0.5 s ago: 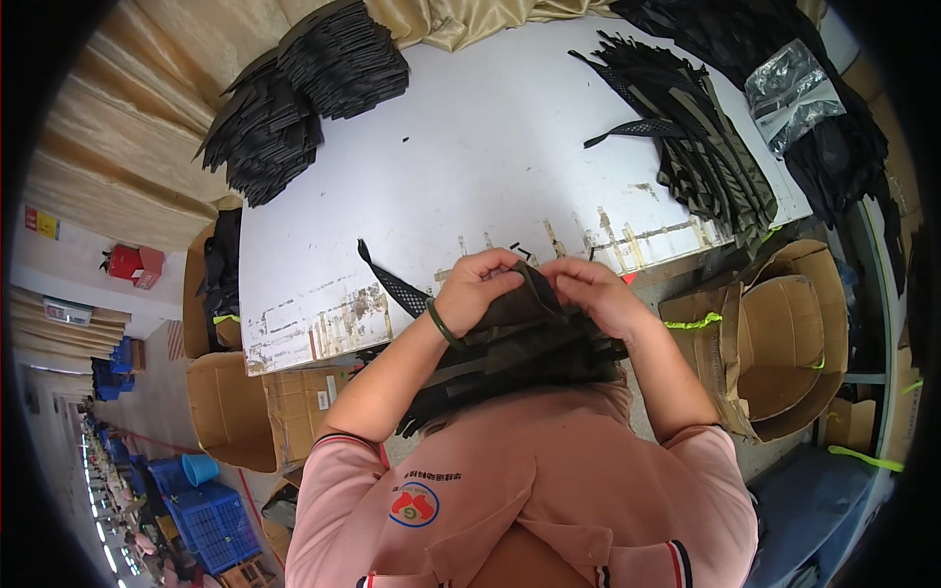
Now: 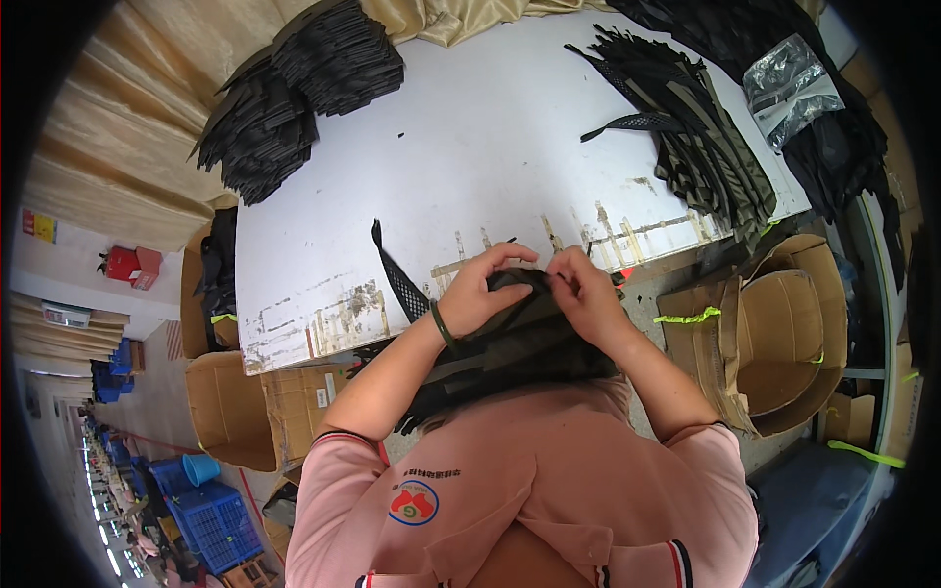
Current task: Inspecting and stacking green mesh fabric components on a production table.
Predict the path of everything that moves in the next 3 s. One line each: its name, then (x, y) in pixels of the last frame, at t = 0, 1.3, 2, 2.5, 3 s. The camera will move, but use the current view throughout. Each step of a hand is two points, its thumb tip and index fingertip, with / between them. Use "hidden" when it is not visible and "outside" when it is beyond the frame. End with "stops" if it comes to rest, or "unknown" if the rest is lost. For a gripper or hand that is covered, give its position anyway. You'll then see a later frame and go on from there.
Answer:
green fabric piece with black mesh strap: (512, 309) (501, 338) hidden hidden hidden
stack of green and black mesh fabric pieces: (497, 367) (470, 374) (494, 375) (539, 215) (634, 148)
left hand: (523, 277)/(532, 268) (491, 398)/(507, 419) (491, 392)/(517, 373) (561, 226)/(576, 186) (602, 104)/(617, 128)
right hand: (553, 278)/(554, 272) (519, 367)/(510, 315) (514, 385)/(499, 340) (607, 289)/(597, 150) (627, 143)/(665, 118)

